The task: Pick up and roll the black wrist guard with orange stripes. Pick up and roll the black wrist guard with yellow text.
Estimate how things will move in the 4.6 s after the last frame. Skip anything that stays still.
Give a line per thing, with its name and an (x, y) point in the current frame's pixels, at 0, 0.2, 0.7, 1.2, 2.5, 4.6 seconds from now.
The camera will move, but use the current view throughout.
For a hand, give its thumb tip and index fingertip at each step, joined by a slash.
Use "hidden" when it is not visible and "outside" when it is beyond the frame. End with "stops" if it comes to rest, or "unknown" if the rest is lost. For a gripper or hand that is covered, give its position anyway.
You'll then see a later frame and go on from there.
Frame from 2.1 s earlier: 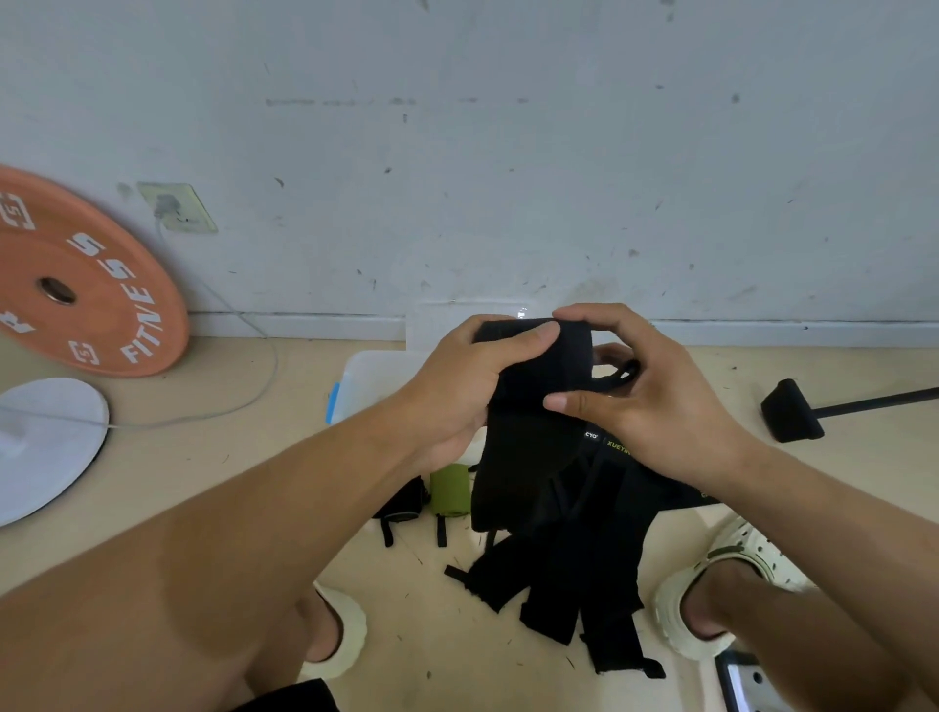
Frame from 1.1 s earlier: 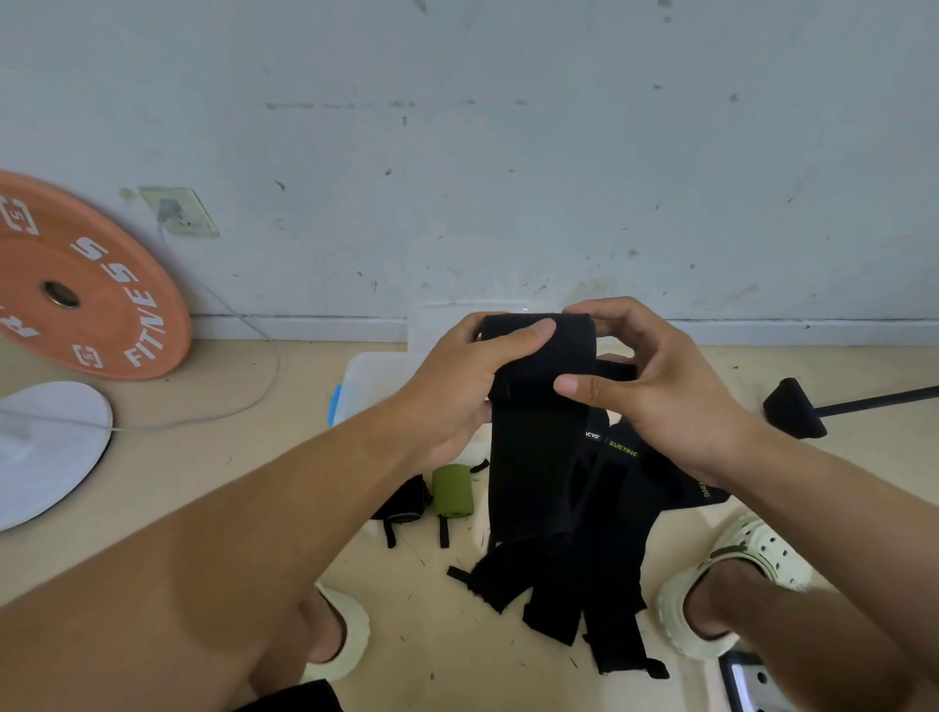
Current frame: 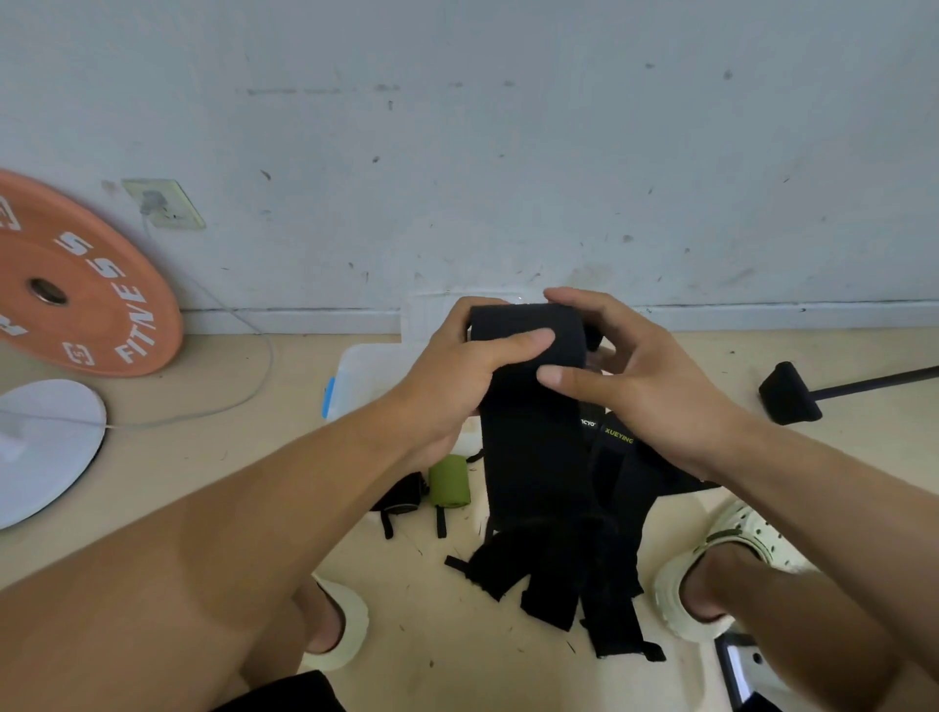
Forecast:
plain black wrist wrap: (528, 355) (531, 352) (525, 355) (546, 346) (417, 395) (355, 538)
left hand: (547, 336)/(527, 316) (548, 351)/(534, 309) (539, 363)/(529, 304) (546, 337)/(527, 309) (435, 441)/(434, 353) (327, 491)/(336, 503)
right hand: (543, 378)/(547, 294) (545, 376)/(545, 307) (563, 326)/(540, 307) (573, 340)/(560, 303) (408, 387)/(406, 387) (358, 530)/(391, 531)

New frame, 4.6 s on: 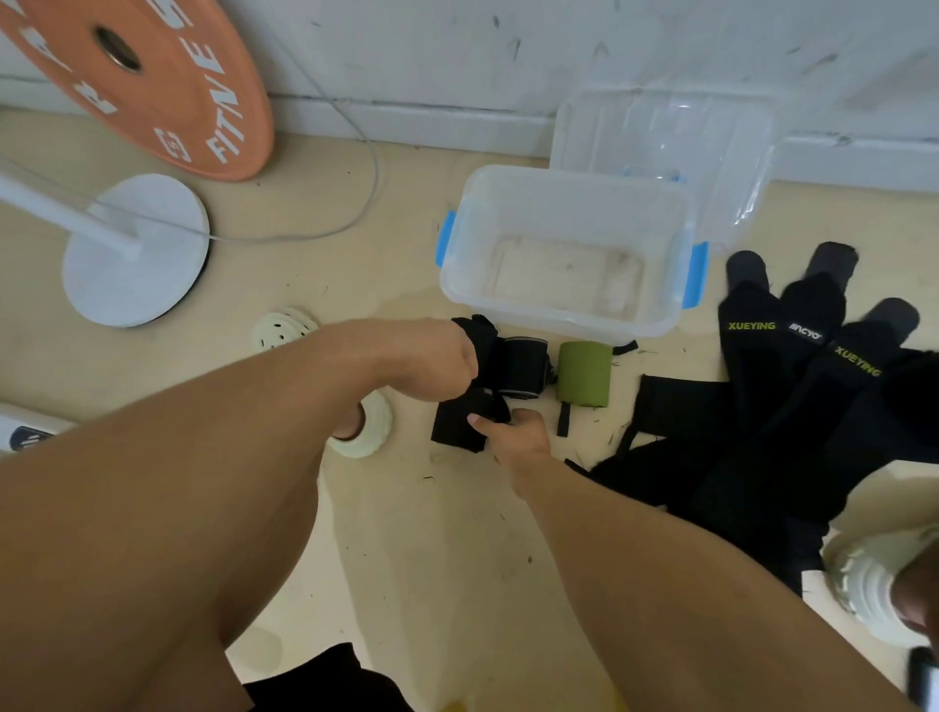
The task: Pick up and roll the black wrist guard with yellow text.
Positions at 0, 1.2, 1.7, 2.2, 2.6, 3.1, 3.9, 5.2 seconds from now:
black wrist guard with yellow text: (836, 455) (869, 440) (859, 435) (857, 424) (858, 423) outside hidden outside
black wrist guard with yellow text: (814, 404) (814, 404) (814, 404) (814, 404) (814, 404) (861, 401) (795, 352) (750, 290)
left hand: (441, 377)/(450, 394) (688, 417)/(704, 373) (683, 424)/(702, 378) (696, 433)/(713, 386) (693, 433)/(708, 389) (709, 469)/(729, 416) outside (926, 273)/outside
right hand: (466, 410)/(501, 413) (724, 448)/(801, 474) (744, 464)/(820, 502) (720, 450)/(788, 483) (746, 477)/(792, 481) (913, 467)/(914, 460) outside outside

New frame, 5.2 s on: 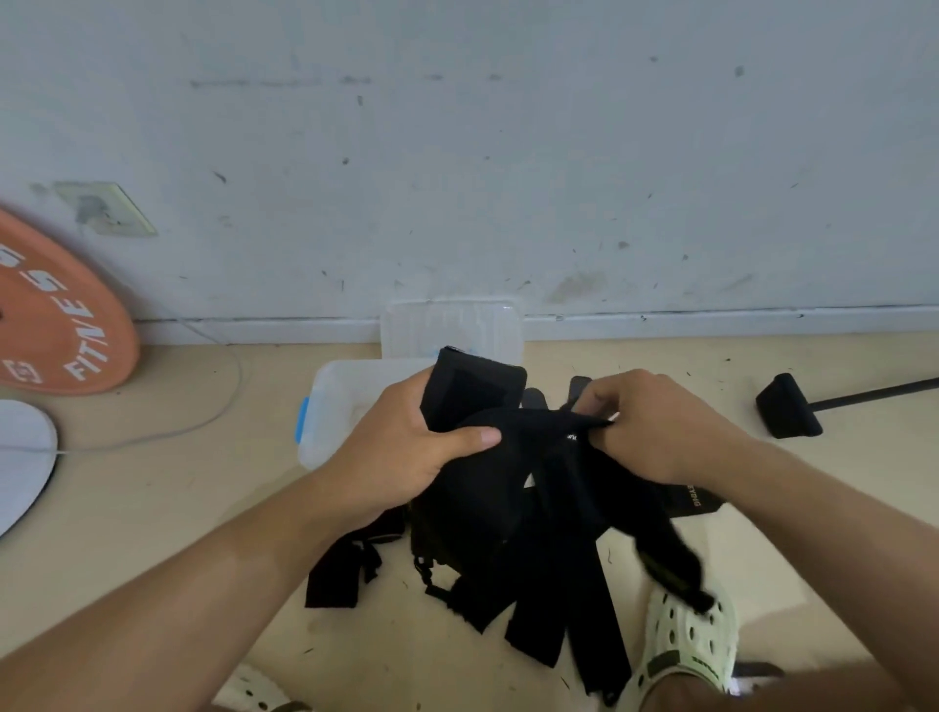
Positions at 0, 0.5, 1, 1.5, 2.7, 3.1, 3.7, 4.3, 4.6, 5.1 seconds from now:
black wrist guard with yellow text: (587, 448) (568, 479) (618, 554) (542, 532) (556, 463) (514, 475) (522, 472) (548, 489) (546, 504) (544, 507)
black wrist guard with yellow text: (467, 440) (402, 446) (422, 409) (486, 473) (484, 423) (456, 425) (457, 425) (478, 483) (485, 499) (485, 502)
left hand: (492, 434)/(492, 386) (427, 418)/(412, 384) (400, 386)/(426, 372) (527, 474)/(528, 469) (504, 458)/(513, 429) (492, 452)/(480, 422) (486, 454)/(475, 426) (485, 428)/(509, 438) (467, 421)/(498, 431) (494, 436)/(508, 431)
right hand: (603, 432)/(578, 436) (630, 526)/(634, 527) (578, 568)/(560, 537) (509, 526)/(536, 456) (531, 453)/(519, 390) (529, 398)/(497, 407) (555, 362)/(555, 375) (537, 381)/(525, 385) (511, 410)/(511, 408) (507, 416)/(504, 418)

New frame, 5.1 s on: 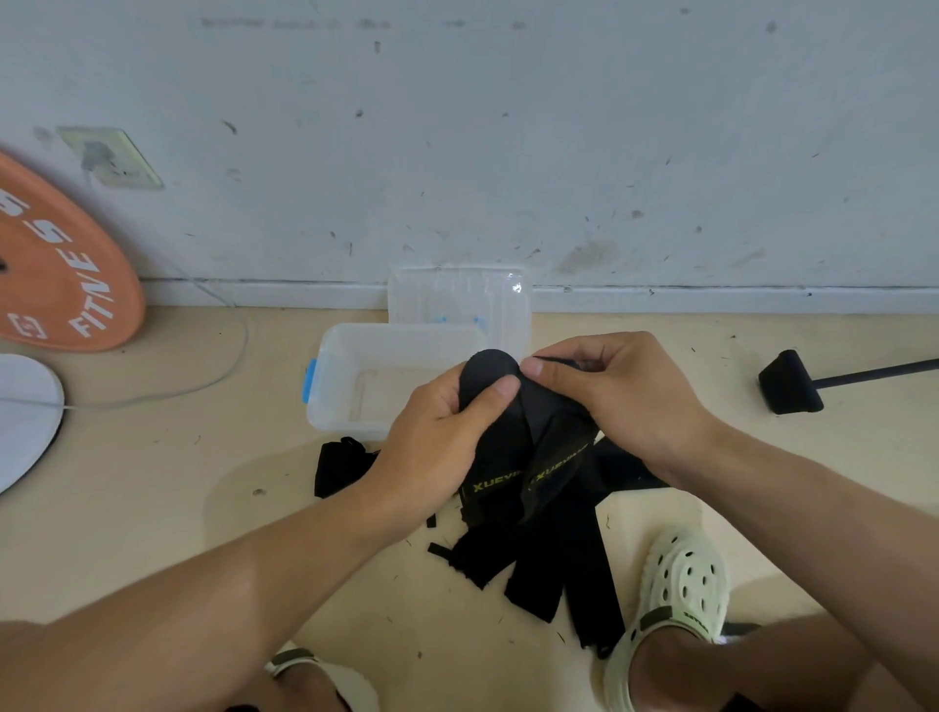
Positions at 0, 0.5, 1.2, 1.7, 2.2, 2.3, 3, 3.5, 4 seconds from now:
black wrist guard with yellow text: (559, 452) (550, 448) (557, 429) (570, 454) (538, 435) (542, 430) (537, 410) (567, 329) (490, 362)
black wrist guard with yellow text: (496, 455) (481, 451) (478, 428) (478, 420) (479, 423) (488, 370) (479, 369) (523, 414) (537, 392)
left hand: (511, 385)/(524, 381) (518, 411)/(498, 384) (490, 418)/(482, 389) (477, 362)/(465, 336) (513, 371)/(516, 343) (541, 392)/(522, 350) (495, 364)/(499, 345) (508, 373)/(519, 356) (503, 362)/(501, 349)
right hand: (526, 364)/(522, 367) (532, 383)/(528, 355) (573, 363)/(563, 360) (546, 411)/(541, 406) (554, 333)/(544, 327) (561, 325)/(552, 317) (535, 368)/(560, 321) (570, 352)/(533, 344) (555, 340)/(533, 337)

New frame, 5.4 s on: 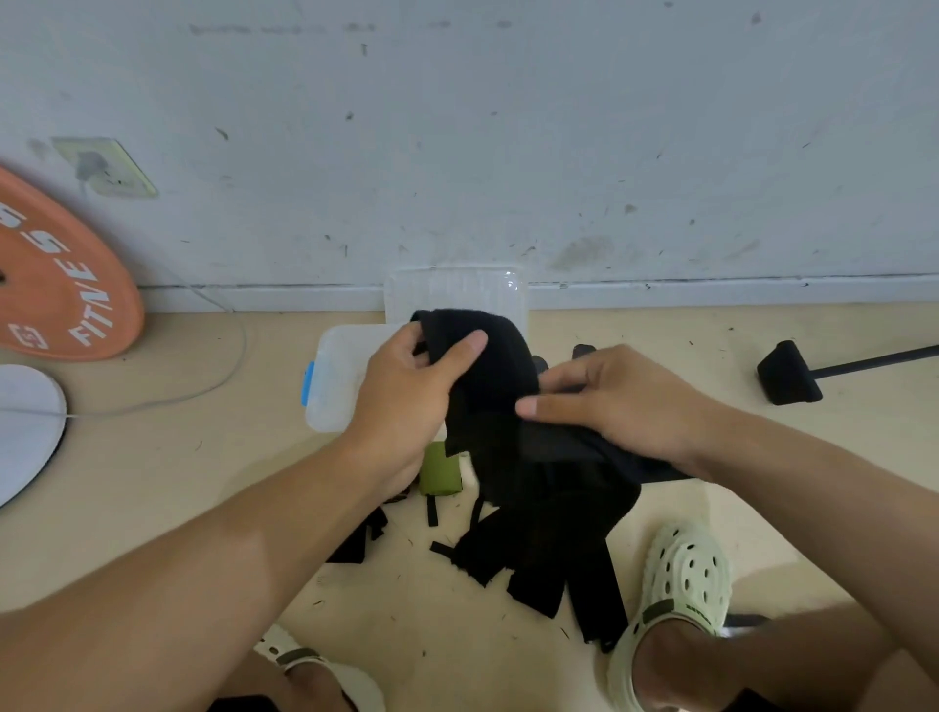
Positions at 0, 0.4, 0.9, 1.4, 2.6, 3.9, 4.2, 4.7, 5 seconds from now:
black wrist guard with yellow text: (481, 367) (510, 396) (506, 402) (487, 371) (509, 366) (497, 333) (507, 327) (597, 361) (591, 380)
black wrist guard with yellow text: (594, 462) (607, 442) (598, 461) (560, 444) (600, 408) (507, 432) (519, 456) (576, 505) (531, 610)
left hand: (476, 333)/(468, 320) (507, 379)/(503, 339) (505, 378)/(519, 354) (494, 367)/(507, 332) (478, 361)/(497, 346) (499, 355)/(490, 317) (497, 360)/(492, 305) (576, 465)/(580, 404) (560, 479)/(556, 435)
right hand: (516, 403)/(516, 411) (551, 334)/(539, 357) (535, 349)/(526, 380) (538, 341)/(522, 349) (581, 330)/(598, 356) (515, 440)/(512, 439) (520, 478)/(527, 450) (610, 319)/(602, 295) (604, 300)/(601, 275)

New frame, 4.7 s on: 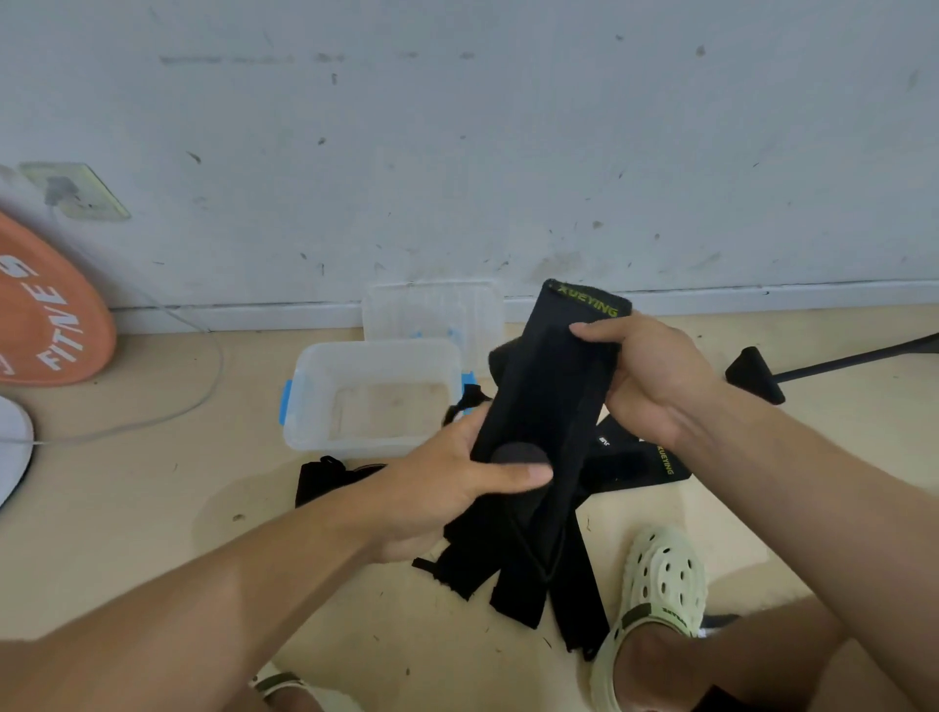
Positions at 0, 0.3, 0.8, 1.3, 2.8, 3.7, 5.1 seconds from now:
black wrist guard with yellow text: (560, 374) (555, 392) (526, 399) (497, 397) (500, 405) (494, 400) (497, 386)
black wrist guard with yellow text: (528, 514) (491, 617) (441, 585) stops
left hand: (541, 475)/(546, 416) (529, 490)/(526, 447) (489, 399)/(466, 395) (487, 400)/(485, 367) (486, 396)/(508, 391) (487, 410)/(489, 385) (510, 403)/(504, 389)
right hand: (572, 333)/(565, 311) (565, 316)/(562, 292) (508, 367)/(507, 370) (507, 366)/(485, 378) (511, 382)/(508, 373) (506, 403)/(502, 383) (504, 389)/(505, 366)

